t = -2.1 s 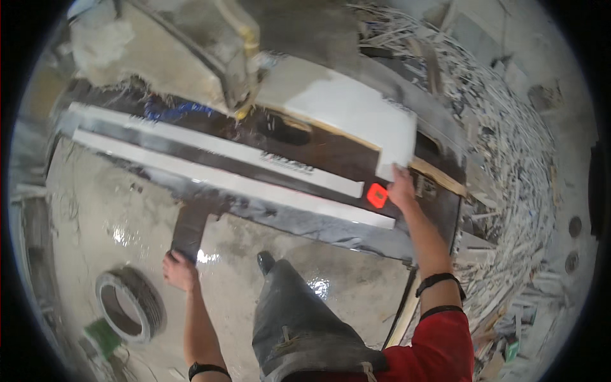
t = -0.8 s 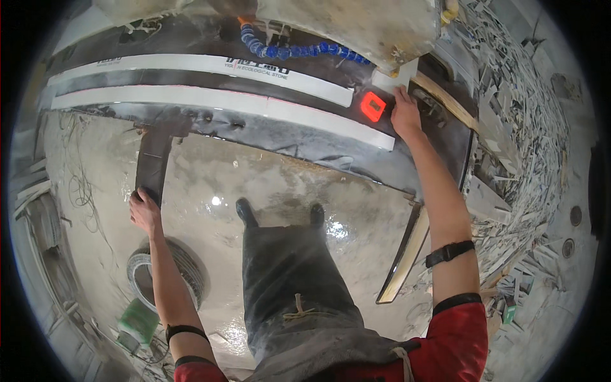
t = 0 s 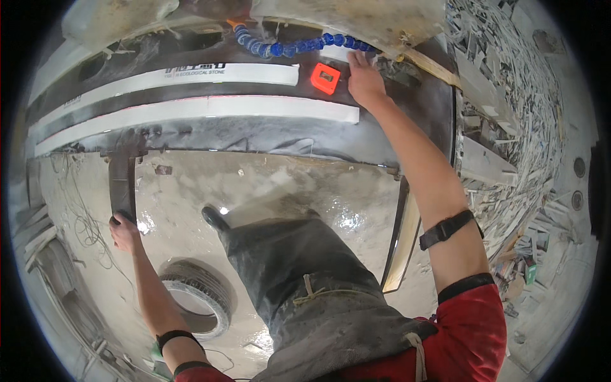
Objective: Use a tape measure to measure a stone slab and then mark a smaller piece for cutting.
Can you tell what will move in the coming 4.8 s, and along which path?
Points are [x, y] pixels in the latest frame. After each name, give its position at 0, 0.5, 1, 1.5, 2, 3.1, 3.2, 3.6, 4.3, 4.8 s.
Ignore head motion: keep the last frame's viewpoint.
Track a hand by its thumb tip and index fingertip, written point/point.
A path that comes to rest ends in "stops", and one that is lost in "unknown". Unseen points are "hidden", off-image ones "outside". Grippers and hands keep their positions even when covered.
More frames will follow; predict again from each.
orange tape measure: [325, 78] [325, 78] [325, 78] [325, 78] [325, 78] [325, 78] [325, 78] [325, 78] [145, 151] [84, 245]
small square white stone piece: [339, 53] [338, 51] [336, 48] [337, 48] [339, 46] [364, 58] [382, 69] [238, 162] [143, 183] [101, 189]
sliding saw table with handles: [199, 90] [201, 91] [197, 93] [196, 92] [197, 91] [191, 100] [125, 105] stops
left hand: [115, 211]/[112, 216] [113, 214]/[109, 218] [112, 214]/[108, 217] [112, 214]/[107, 217] [114, 214]/[110, 217] [122, 215]/[116, 221] [132, 205]/[122, 210] [241, 168]/[247, 157] [153, 213]/[152, 187] [124, 236]/[113, 209]
right hand: [355, 75]/[353, 53] [349, 77]/[349, 61] [347, 75]/[345, 61] [347, 74]/[344, 52] [346, 74]/[345, 55] [349, 73]/[375, 65] [364, 85]/[389, 81] [298, 122]/[324, 88] [151, 148]/[152, 121] [97, 247]/[83, 228]

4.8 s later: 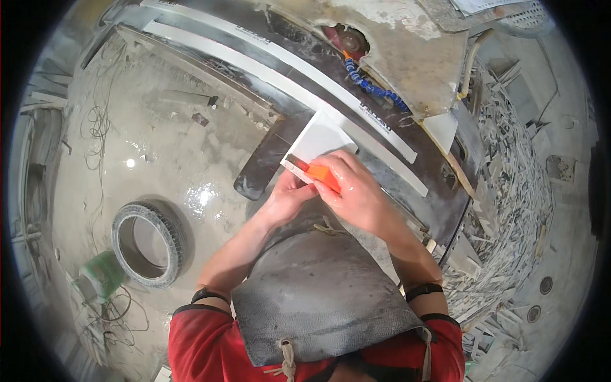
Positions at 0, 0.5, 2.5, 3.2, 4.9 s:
orange tape measure: [323, 178] [312, 180] [339, 190] [339, 185] [439, 255]
small square white stone piece: [319, 143] [312, 138] [320, 137] [322, 132] [431, 237]
left hand: [318, 189]/[321, 164] [306, 179]/[311, 158] [308, 172]/[319, 142] [312, 168]/[320, 138] [419, 245]/[427, 235]
right hand: [319, 185]/[317, 162] [314, 186]/[309, 161] [338, 199]/[338, 170] [337, 194]/[338, 165] [442, 249]/[437, 244]

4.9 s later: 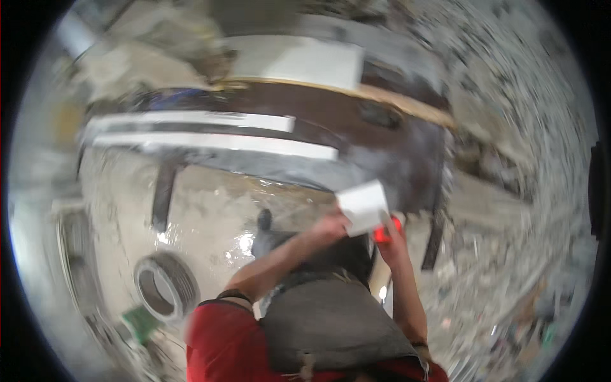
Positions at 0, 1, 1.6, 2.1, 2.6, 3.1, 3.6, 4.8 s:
orange tape measure: [387, 230] [279, 202] [161, 195] [187, 177] [217, 190] [266, 229] [262, 232] [107, 143]
small square white stone piece: [363, 207] [254, 208] [135, 186] [139, 153] [144, 145] [117, 148] [111, 143] [115, 116]
sliding saw table with handles: [239, 130] [239, 130] [239, 130] [239, 130] [241, 119] [244, 129] [238, 140] [124, 119]
left hand: [345, 226]/[354, 207] [255, 234]/[244, 194] [132, 204]/[132, 183] [133, 168]/[137, 151] [140, 158]/[141, 146] [118, 158]/[116, 151] [104, 155]/[102, 152] [118, 120]/[113, 118]
right hand: [386, 219]/[382, 213] [289, 201]/[293, 187] [170, 200]/[173, 195] [190, 183]/[197, 179] [222, 188]/[232, 187] [270, 220]/[276, 225] [264, 213]/[273, 216] [113, 149]/[116, 140]

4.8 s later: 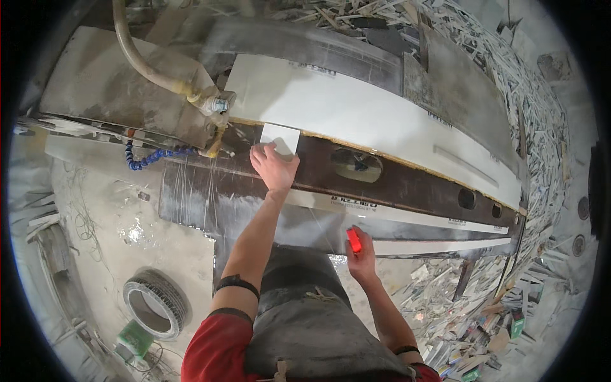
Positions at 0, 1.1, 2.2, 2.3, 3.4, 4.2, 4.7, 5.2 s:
orange tape measure: [354, 241] [282, 222] stops
small square white stone piece: [280, 140] [285, 158] [279, 139] [279, 140] [283, 130] [285, 124] [288, 127] [305, 132]
sliding saw table with handles: [391, 196] [391, 196] [391, 196] [391, 196] [379, 224] [375, 219] [391, 218] [410, 212]
left hand: [292, 155]/[273, 144] [289, 182]/[274, 171] [227, 239]/[215, 226] [221, 250]/[210, 240] [211, 271]/[210, 276] [207, 270]/[208, 276] [210, 269]/[213, 274] [239, 278]/[239, 283]
right hand: [348, 243]/[356, 227] [299, 169]/[306, 146] [287, 161]/[290, 144] [287, 162]/[290, 144] [304, 153]/[296, 139] [301, 149]/[295, 140] [304, 150]/[297, 139] [301, 148]/[324, 142]

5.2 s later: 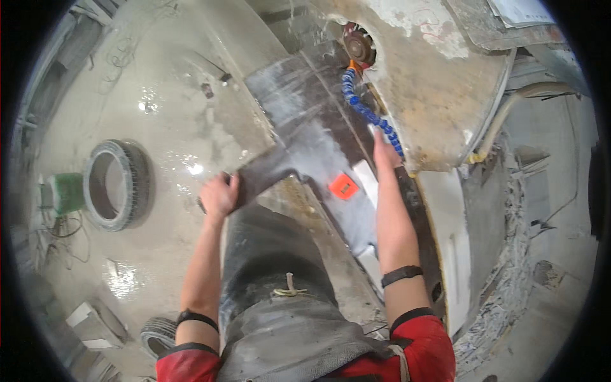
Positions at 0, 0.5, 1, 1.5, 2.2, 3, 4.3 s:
orange tape measure: [344, 187] [344, 187] [344, 187] [347, 208] [303, 174] [265, 223] [342, 301]
small square white stone piece: [376, 124] [376, 151] [383, 164] [325, 179] [279, 168] [255, 124] [300, 166]
left hand: [230, 176]/[222, 184] [256, 170]/[253, 162] [318, 180]/[316, 175] [316, 174]/[320, 172] [270, 184]/[287, 173] [232, 149]/[254, 121] [320, 223]/[336, 209]
right hand: [368, 129]/[379, 145] [369, 147]/[396, 155] [366, 168]/[392, 173] [325, 217]/[347, 205] [297, 174]/[314, 173] [262, 237]/[278, 202] [337, 297]/[347, 294]

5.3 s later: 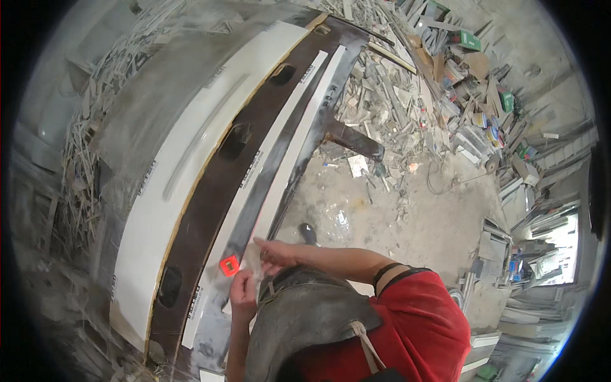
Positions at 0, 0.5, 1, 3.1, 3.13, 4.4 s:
long plain white stone strip: [289, 160] [289, 160] [289, 160] [165, 186] [175, 192] [205, 192]
clear protective film strip: [252, 258] [463, 69] [497, 194] hidden hidden hidden
left hand: [249, 278]/[250, 275] [271, 228]/[254, 215] [257, 231]/[243, 224] [136, 209]/[139, 209] [151, 215]/[153, 214] [177, 264]/[185, 267]
right hand: [253, 239]/[255, 250] [547, 108]/[548, 99] [524, 231]/[524, 233] [273, 152]/[256, 136] [276, 153]/[258, 139] [227, 140]/[221, 131]

